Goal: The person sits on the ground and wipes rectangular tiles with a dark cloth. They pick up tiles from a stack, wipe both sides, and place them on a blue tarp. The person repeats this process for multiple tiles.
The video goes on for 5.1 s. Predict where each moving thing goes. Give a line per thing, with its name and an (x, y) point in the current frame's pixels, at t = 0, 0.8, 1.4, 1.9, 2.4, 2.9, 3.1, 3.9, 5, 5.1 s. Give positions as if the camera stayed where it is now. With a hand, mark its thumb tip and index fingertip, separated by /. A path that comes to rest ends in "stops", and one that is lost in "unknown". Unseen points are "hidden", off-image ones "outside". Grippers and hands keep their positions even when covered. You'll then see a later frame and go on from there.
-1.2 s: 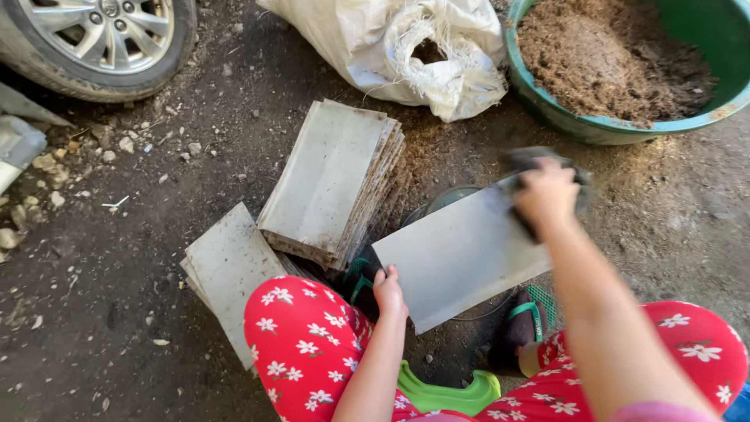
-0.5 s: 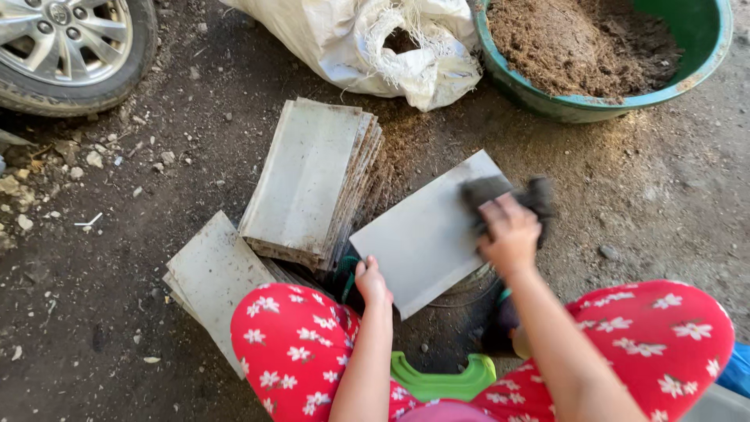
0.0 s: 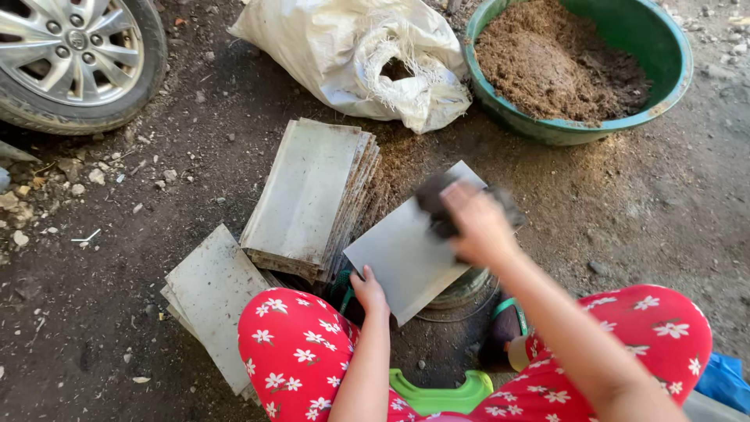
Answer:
gray rectangular tile: (424, 246) (434, 241) (433, 225) (431, 220) (478, 183) (469, 187) (460, 165) (451, 174) (441, 233) (441, 233)
dark cloth: (459, 205) (559, 164) (541, 161) (527, 216) (611, 96) (523, 98) (596, 83) (525, 189) (324, 168) (354, 122)
left hand: (367, 265)/(365, 264) (354, 252)/(356, 249) (349, 236)/(349, 229) (344, 236)/(348, 229) (396, 222)/(362, 210) (447, 159)/(432, 92) (440, 159)/(421, 93) (393, 163)/(393, 160) (312, 168)/(336, 151) (274, 173)/(301, 146)
right hand: (456, 243)/(453, 200) (548, 170)/(553, 133) (534, 206)/(530, 175) (516, 190)/(521, 166) (523, 127)/(520, 99) (504, 119)/(495, 94) (607, 72)/(617, 40) (511, 205)/(521, 188) (359, 182)/(328, 169) (386, 148)/(360, 134)

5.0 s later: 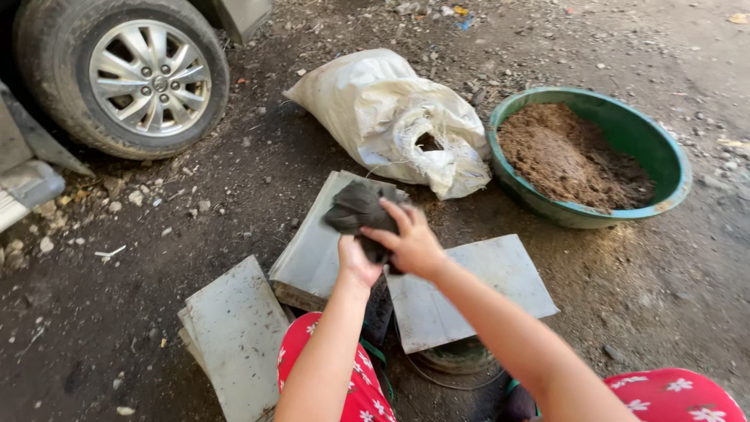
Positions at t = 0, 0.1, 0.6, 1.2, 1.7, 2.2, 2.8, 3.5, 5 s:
gray rectangular tile: (469, 291) (469, 291) (475, 291) (463, 297) (463, 300) (467, 299) (453, 304) (455, 312) (461, 318)
dark cloth: (366, 217) (395, 182) (411, 256) (597, 253) (413, 276) (436, 292) (590, 275) (577, 251) (417, 302)
left hand: (350, 217)/(373, 205) (320, 216)/(347, 195) (393, 313)/(390, 316) (399, 335)/(398, 332) (385, 320)/(383, 316) (388, 323)/(386, 318) (413, 365)/(408, 365) (459, 291)/(495, 253) (386, 329)/(385, 326)
right hand: (394, 233)/(370, 218) (420, 207)/(398, 192) (428, 279)/(409, 254) (554, 248)/(555, 231) (423, 298)/(407, 285) (432, 321)/(418, 304) (588, 270)/(585, 246) (579, 257)/(579, 229) (415, 331)/(400, 310)

